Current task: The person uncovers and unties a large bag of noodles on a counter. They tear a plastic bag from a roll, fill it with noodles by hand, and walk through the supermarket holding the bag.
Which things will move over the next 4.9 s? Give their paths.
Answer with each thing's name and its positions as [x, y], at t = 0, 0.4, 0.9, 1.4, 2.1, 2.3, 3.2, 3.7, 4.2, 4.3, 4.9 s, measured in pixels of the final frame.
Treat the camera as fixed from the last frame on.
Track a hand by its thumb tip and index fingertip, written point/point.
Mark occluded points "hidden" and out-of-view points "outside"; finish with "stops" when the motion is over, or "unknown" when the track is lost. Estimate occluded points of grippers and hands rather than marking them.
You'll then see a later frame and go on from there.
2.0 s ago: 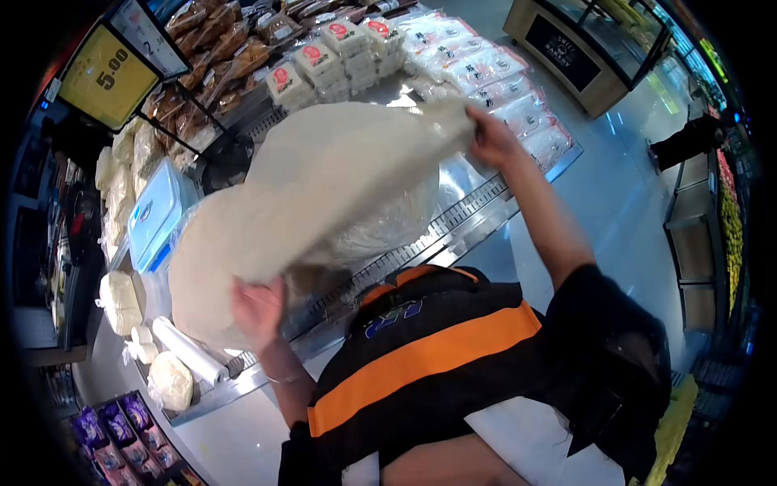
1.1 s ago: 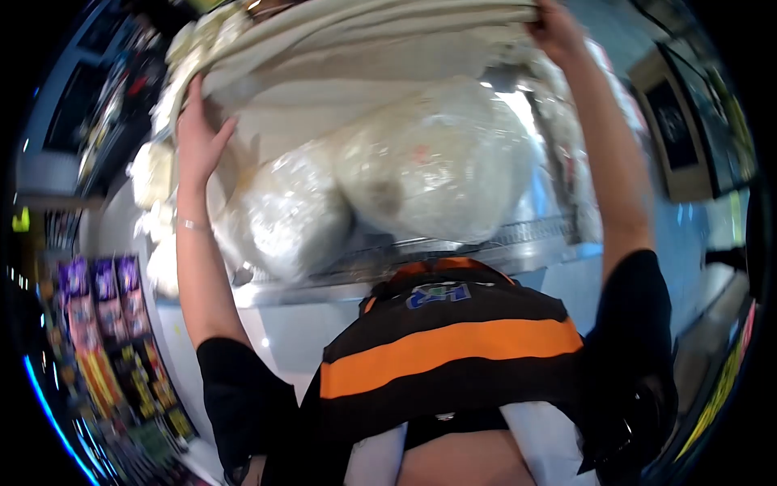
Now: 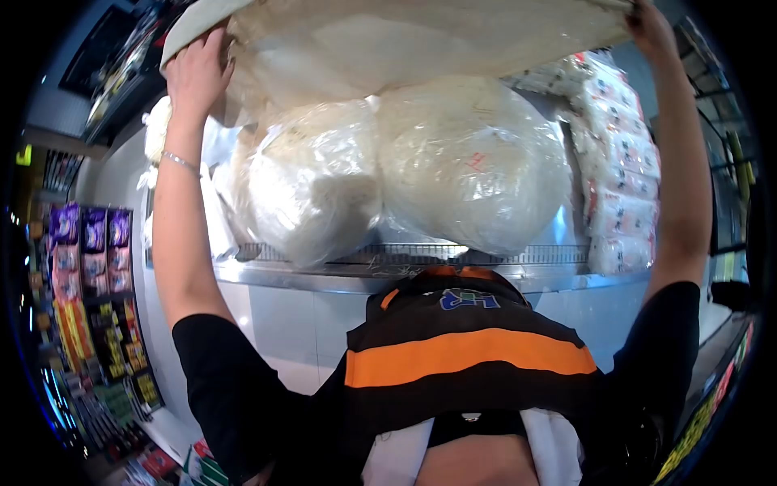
beige cover cloth: [401, 43] [431, 48] [344, 81] stops
large clear bag of noodles: [474, 168] [474, 168] [473, 159] [468, 154] [464, 151] [461, 152] [458, 153] [450, 154] [447, 147] [450, 149] [442, 137]
left hand: [229, 56]/[224, 24] [312, 83]/[306, 54] [457, 116]/[457, 97] [484, 147]/[475, 136] [483, 143]/[474, 129] [482, 144]/[474, 129] [306, 159]/[282, 148] [315, 214]/[300, 207] [353, 217]/[325, 187] [349, 215]/[318, 185] [348, 214]/[317, 180]
right hand: outside [565, 61]/[560, 62] [506, 134]/[509, 128] [506, 132]/[520, 132] [524, 116]/[532, 128] [523, 115]/[532, 128] [498, 144]/[502, 122] [476, 146]/[487, 132] [479, 144]/[487, 133] [480, 144]/[490, 135] [444, 180]/[453, 145]

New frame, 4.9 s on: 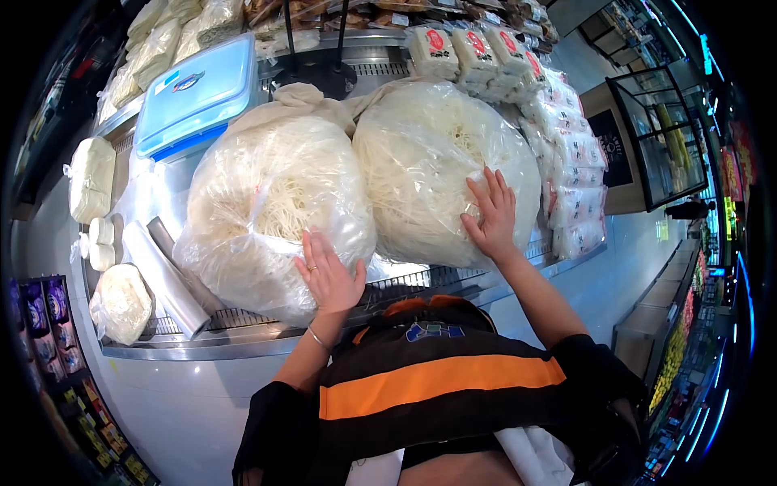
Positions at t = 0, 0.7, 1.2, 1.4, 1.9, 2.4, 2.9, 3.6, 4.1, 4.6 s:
beige cover cloth: [303, 104] [320, 106] [295, 87] [258, 67] [168, 306] [174, 318] [214, 130] [473, 170] stops
left hand: [358, 264]/[318, 233] [311, 104]/[299, 97] [262, 31]/[257, 38] [109, 26]/[120, 23] unknown
right hand: [464, 217]/[471, 182] [471, 225]/[472, 196] [473, 225]/[475, 198] [477, 223]/[483, 191] [364, 167]/[347, 137] [325, 166]/[315, 161] [650, 15]/[649, 8] [558, 220]/[562, 201] [330, 247]/[320, 231] [302, 236]/[304, 189]

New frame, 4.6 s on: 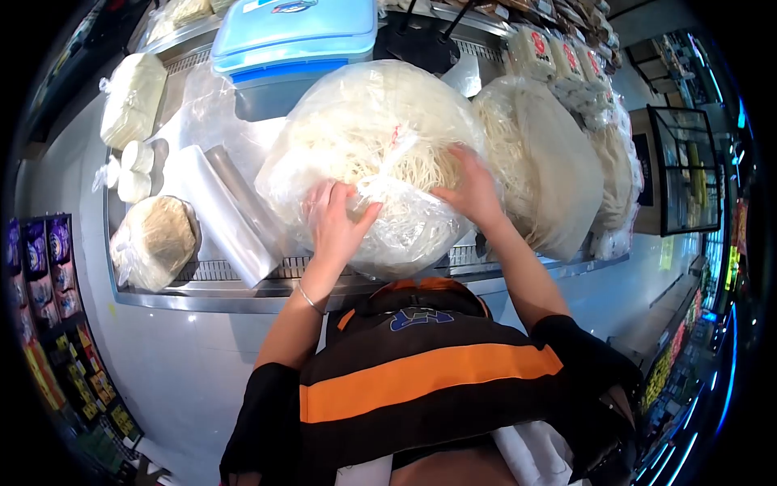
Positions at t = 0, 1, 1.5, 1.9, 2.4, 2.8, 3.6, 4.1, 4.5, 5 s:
left hand: [377, 207]/[354, 195] [380, 176]/[381, 167] [367, 173]/[362, 171] [386, 169]/[383, 159] [385, 165]/[379, 158] [379, 164]/[378, 154] [376, 149]/[383, 142] [382, 167]/[381, 161] [373, 155]/[376, 149] [371, 161]/[371, 153]
right hand: [438, 191]/[453, 147] [473, 160]/[468, 144] [389, 171]/[388, 164] [396, 167]/[394, 157] [392, 157]/[395, 149] [391, 154]/[391, 149] [397, 146]/[394, 145] [400, 157]/[401, 150] [396, 144]/[400, 139] [387, 149]/[388, 151]

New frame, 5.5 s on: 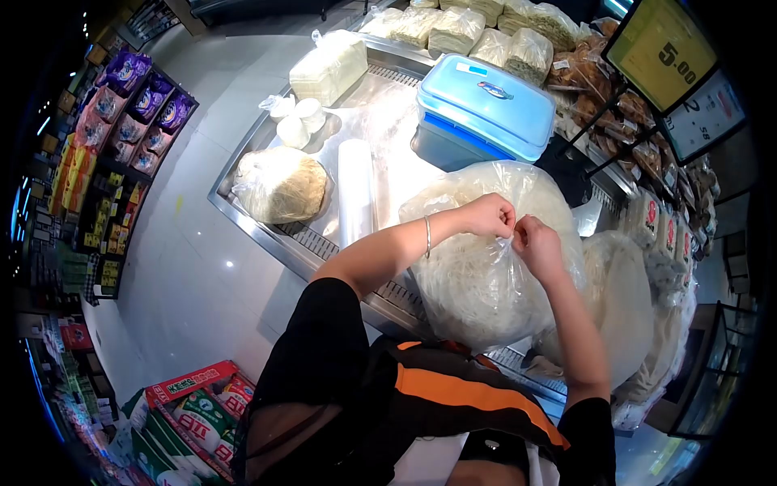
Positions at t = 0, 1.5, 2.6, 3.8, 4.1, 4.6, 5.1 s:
large clear bag of noodles: [492, 253] [508, 251] [514, 254] [519, 271] [506, 262] [490, 255] [499, 268]
left hand: [505, 236]/[504, 232] [510, 235]/[515, 221] [509, 244]/[513, 239] [509, 236]/[507, 236] [510, 236]/[507, 235] [503, 232]/[500, 230] [513, 230]/[508, 230]
right hand: [517, 237]/[519, 231] [521, 236]/[522, 231] [514, 254]/[518, 250] [522, 243]/[530, 237] [508, 245]/[520, 238] [499, 243]/[506, 233] [519, 241]/[524, 235]

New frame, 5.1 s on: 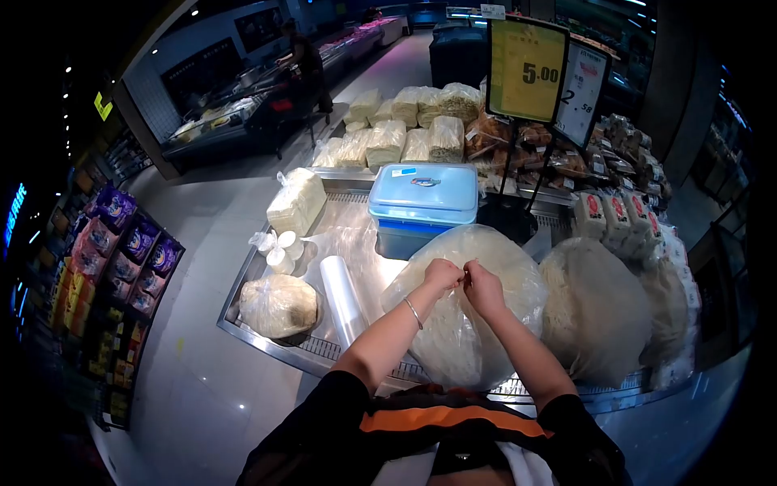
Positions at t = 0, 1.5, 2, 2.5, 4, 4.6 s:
large clear bag of noodles: [464, 306] [464, 294] [456, 294] [467, 292] [485, 295] [481, 302]

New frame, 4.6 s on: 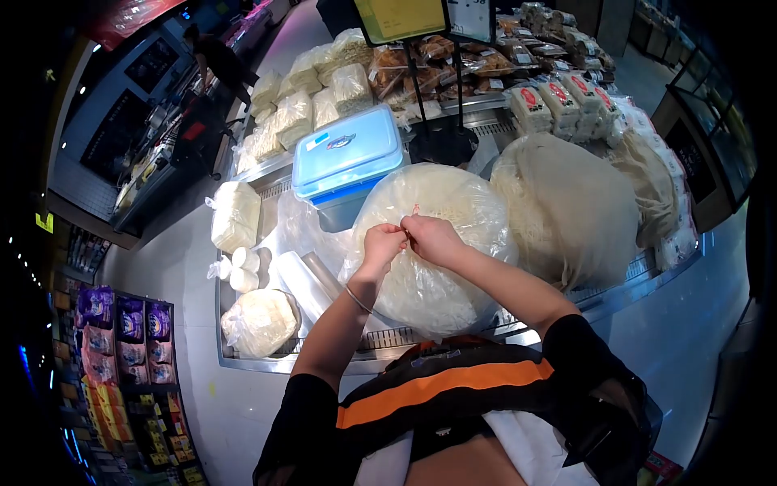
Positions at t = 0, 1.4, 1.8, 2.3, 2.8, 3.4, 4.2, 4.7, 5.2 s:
large clear bag of noodles: [431, 249] [425, 241] [425, 237] [427, 236] [431, 237] [432, 235] [431, 229] [423, 248] [420, 251]
left hand: [405, 234]/[404, 234] [399, 232]/[398, 231] [399, 235]/[397, 233] [404, 238]/[404, 237] [406, 235]/[406, 235] [408, 236]/[408, 229] [394, 256]/[395, 240] [393, 344]/[396, 352] [370, 256]/[375, 252]
right hand: [410, 240]/[409, 229] [408, 232]/[408, 228] [408, 231]/[412, 229] [412, 236]/[411, 229] [416, 237]/[416, 232] [419, 215]/[418, 217] [418, 221]/[411, 199] [444, 212]/[453, 173] [525, 279]/[506, 248]

